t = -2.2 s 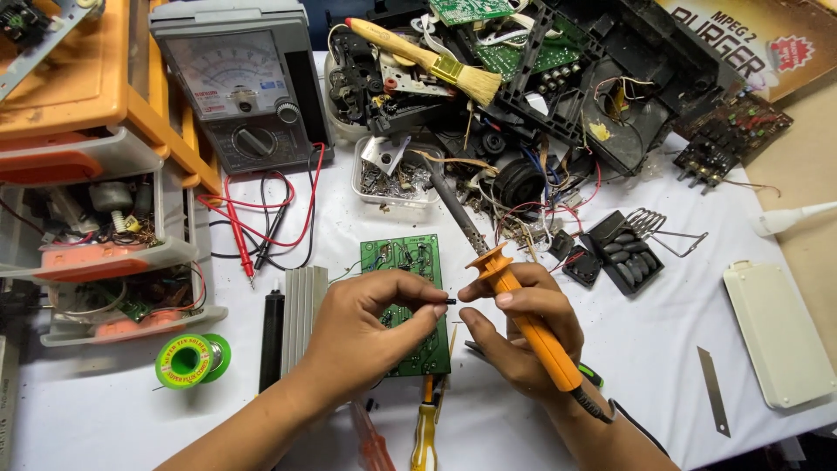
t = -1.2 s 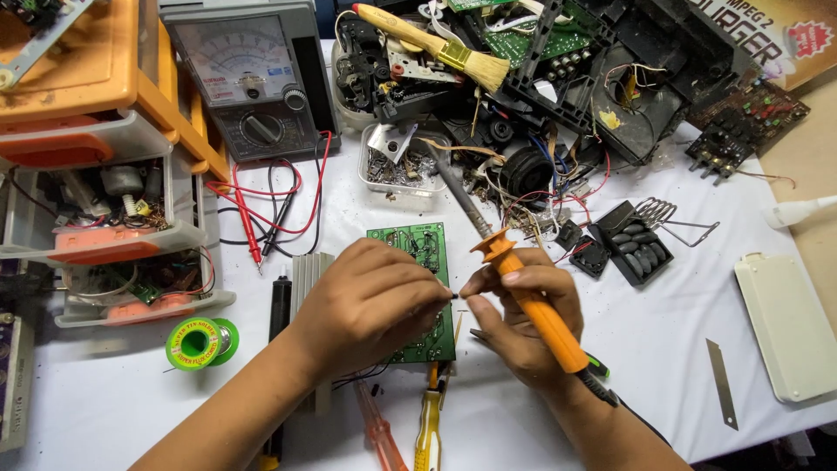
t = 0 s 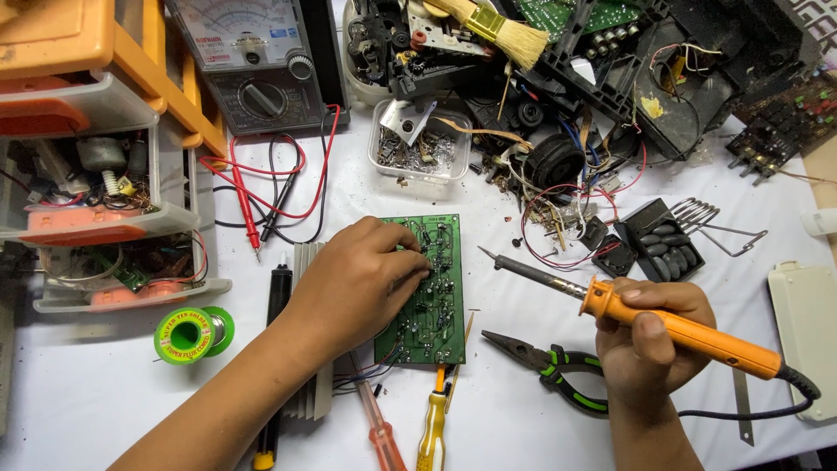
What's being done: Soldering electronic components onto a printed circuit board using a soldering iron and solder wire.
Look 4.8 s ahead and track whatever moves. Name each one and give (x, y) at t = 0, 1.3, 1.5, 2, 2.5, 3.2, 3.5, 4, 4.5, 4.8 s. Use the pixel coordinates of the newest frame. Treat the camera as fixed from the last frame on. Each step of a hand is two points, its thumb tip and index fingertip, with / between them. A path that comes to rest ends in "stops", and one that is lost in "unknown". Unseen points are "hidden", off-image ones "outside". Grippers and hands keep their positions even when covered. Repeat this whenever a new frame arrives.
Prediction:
orange soldering iron: (630, 311) (577, 303) (575, 302) (570, 305) (567, 301) (566, 293) stops
right hand: (647, 315)/(636, 302) (580, 307)/(577, 296) (576, 306)/(573, 296) (570, 307)/(568, 299) (568, 304)/(563, 295) (568, 295)/(563, 285) stops

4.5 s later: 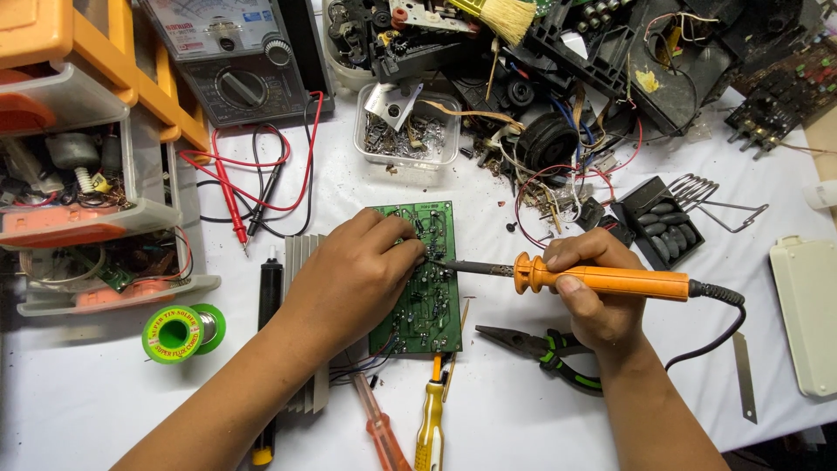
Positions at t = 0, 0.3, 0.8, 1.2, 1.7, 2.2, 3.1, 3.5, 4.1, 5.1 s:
right hand: (562, 280)/(556, 271) (569, 280)/(562, 271) (570, 281)/(564, 272) (562, 280)/(558, 273) (562, 283)/(557, 274) (557, 289)/(553, 279) (551, 292)/(550, 285) (555, 292)/(551, 285) stops

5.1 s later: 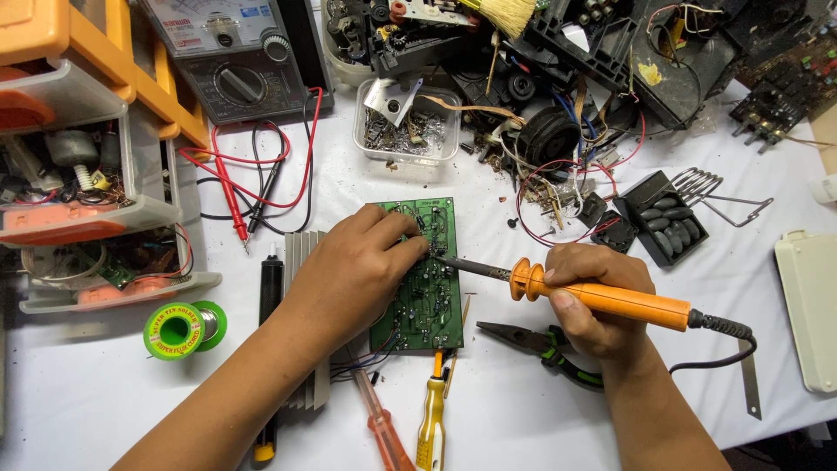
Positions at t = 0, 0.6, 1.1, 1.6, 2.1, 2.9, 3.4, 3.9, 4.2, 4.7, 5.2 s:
orange soldering iron: (558, 287) (558, 287) (561, 287) (559, 287) (598, 292) (736, 275) outside outside (830, 224) (817, 246) (812, 241)
left hand: (402, 251)/(418, 245) (401, 252)/(419, 247) (401, 251)/(419, 245) (401, 250)/(419, 246) (394, 253)/(416, 244) (329, 276)/(327, 249) (186, 370)/(178, 341) (187, 363)/(182, 337) (189, 368)/(189, 343) (162, 381)/(183, 360) (310, 358)/(279, 281)
right hand: (556, 292)/(550, 281) (557, 291)/(551, 282) (558, 290)/(552, 281) (558, 290)/(551, 281) (600, 298)/(592, 285) (754, 277)/(751, 256) outside outside outside (808, 253)/(820, 231) (600, 365)/(619, 316)

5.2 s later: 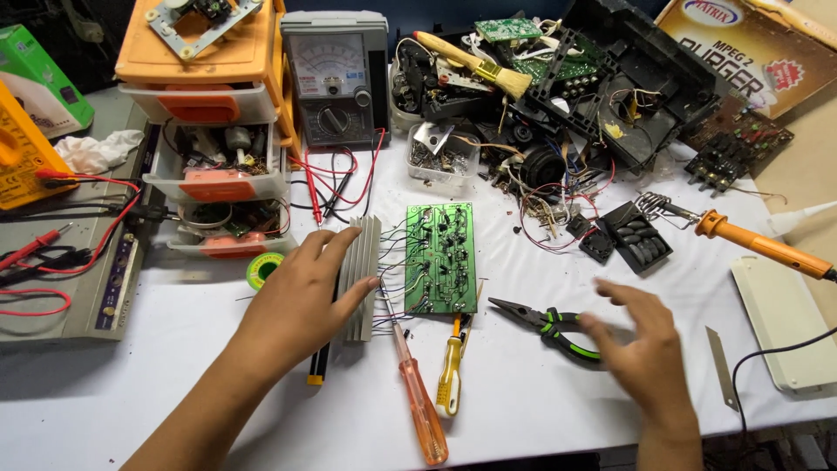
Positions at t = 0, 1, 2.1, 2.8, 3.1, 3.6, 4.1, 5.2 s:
green circuit board with wired heatsink: (439, 259) (438, 255) (436, 225) stops
green and black needle-nose pliers: (548, 324) (548, 324) (548, 324) (548, 324) (548, 324) (562, 305) (549, 297) (541, 290)
left hand: (372, 282)/(356, 229) (378, 243)/(379, 160) (429, 134)/(500, 121) (433, 152)/(491, 136) (415, 165)/(464, 145) (260, 235)/(296, 210) (283, 284)/(310, 253) (282, 282)/(279, 231)
right hand: (585, 319)/(598, 283) (540, 343)/(557, 305) (539, 340)/(555, 306) (539, 341)/(556, 303) (542, 339)/(555, 302) (553, 321)/(570, 289) (536, 309)/(557, 285) (310, 265)/(297, 217)

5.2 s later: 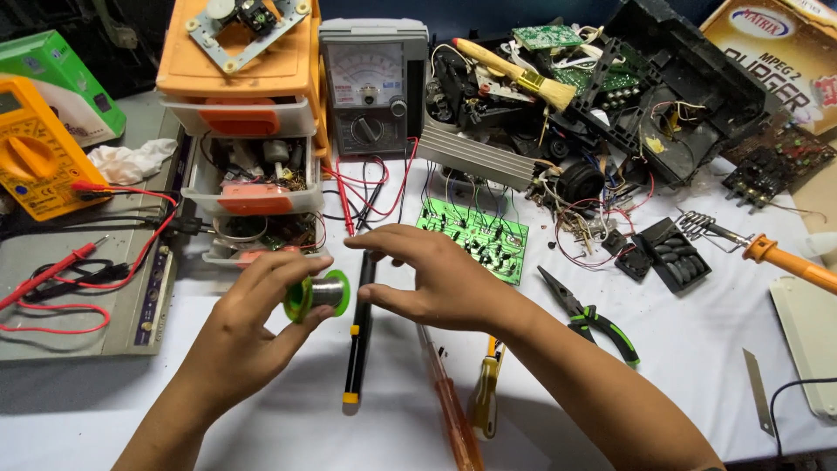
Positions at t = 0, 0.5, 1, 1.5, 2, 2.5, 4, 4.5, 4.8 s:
orange soldering iron: (779, 259) (779, 259) (779, 259) (779, 259) (779, 259) (779, 259) (787, 261) outside outside
green spool of solder wire: (318, 296) (332, 240) (322, 214) (341, 287) (338, 344) (340, 361) (276, 330) stops
left hand: (328, 310)/(328, 259) (340, 255)/(318, 221) (329, 218)/(303, 213) (336, 303)/(356, 268) (300, 378)/(347, 353) (294, 376)/(352, 349) (268, 345)/(268, 288) (266, 348)/(266, 291) (317, 346)/(321, 300)
right hand: (361, 296)/(347, 245) (355, 278)/(340, 236) (367, 259)/(362, 273) (415, 284)/(420, 287) (431, 328)/(428, 324) (449, 323)/(447, 327) (809, 259)/(798, 259) outside outside

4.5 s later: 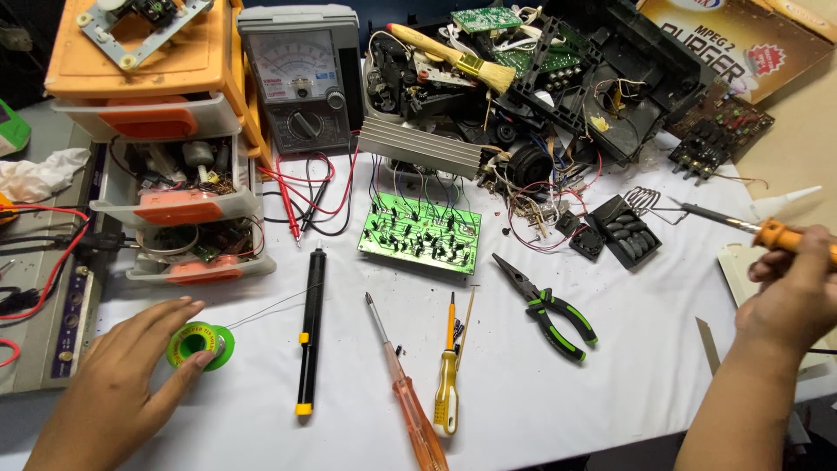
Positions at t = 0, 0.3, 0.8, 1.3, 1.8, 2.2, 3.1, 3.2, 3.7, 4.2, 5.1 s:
orange soldering iron: (793, 241) (817, 220) (621, 214) (588, 229) (587, 230) (593, 228) (593, 234) (595, 233) (589, 234) stops
green spool of solder wire: (200, 345) (200, 345) hidden hidden hidden hidden hidden hidden hidden (244, 309) hidden
left hand: (203, 363)/(199, 302) (254, 355)/(253, 307) (295, 285)/(304, 262) (299, 290)/(306, 258) (297, 292)/(304, 259) (297, 292)/(304, 262) (296, 290)/(303, 264) (296, 290)/(304, 264) (296, 291)/(304, 264) (274, 286)/(288, 274) (281, 311)/(281, 283)
right hand: (814, 230)/(794, 232) (832, 227)/(813, 217) (632, 210)/(624, 201) (598, 234)/(596, 219) (592, 238)/(591, 221) (597, 237)/(597, 220) (595, 242)/(595, 224) (598, 242)/(598, 224) (592, 244)/(592, 226) stops

